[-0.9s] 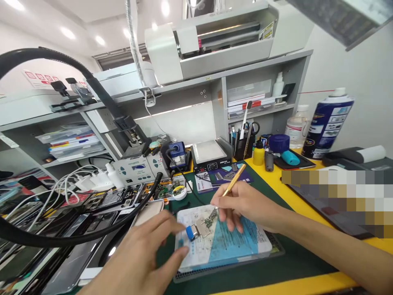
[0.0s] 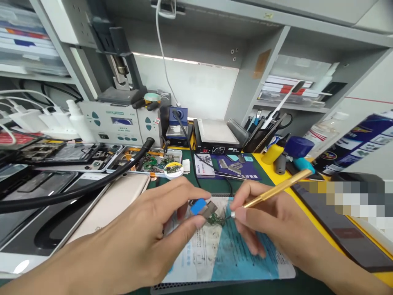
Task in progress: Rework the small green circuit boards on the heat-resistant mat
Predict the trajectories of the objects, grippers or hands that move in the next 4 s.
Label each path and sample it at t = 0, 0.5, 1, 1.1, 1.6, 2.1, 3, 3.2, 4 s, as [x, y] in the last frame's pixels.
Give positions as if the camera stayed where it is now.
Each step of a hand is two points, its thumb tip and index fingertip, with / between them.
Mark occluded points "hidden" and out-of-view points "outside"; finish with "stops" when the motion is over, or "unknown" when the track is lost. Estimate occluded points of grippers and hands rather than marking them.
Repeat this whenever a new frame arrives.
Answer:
small green circuit board with blue tab: [208, 211] [210, 219] [209, 222] [209, 223] [209, 222] [210, 221] [204, 201] [208, 204] [213, 195]
gold-handled precision knife: [269, 194] [261, 197] [256, 199] [256, 199] [256, 200] [252, 196] [263, 204] [266, 206] [295, 229]
left hand: [198, 219]/[213, 203] [208, 211]/[214, 207] [207, 214]/[216, 211] [206, 214]/[215, 211] [208, 210]/[216, 210] [207, 209]/[217, 207] [203, 211]/[215, 208] [205, 212]/[219, 213] [208, 185]/[211, 178]
right hand: [230, 207]/[239, 214] [223, 206]/[230, 216] [221, 211]/[226, 220] [221, 212]/[226, 220] [218, 212]/[225, 223] [218, 208]/[228, 226] [225, 214]/[228, 219] [225, 215]/[229, 222] [219, 207]/[223, 219]

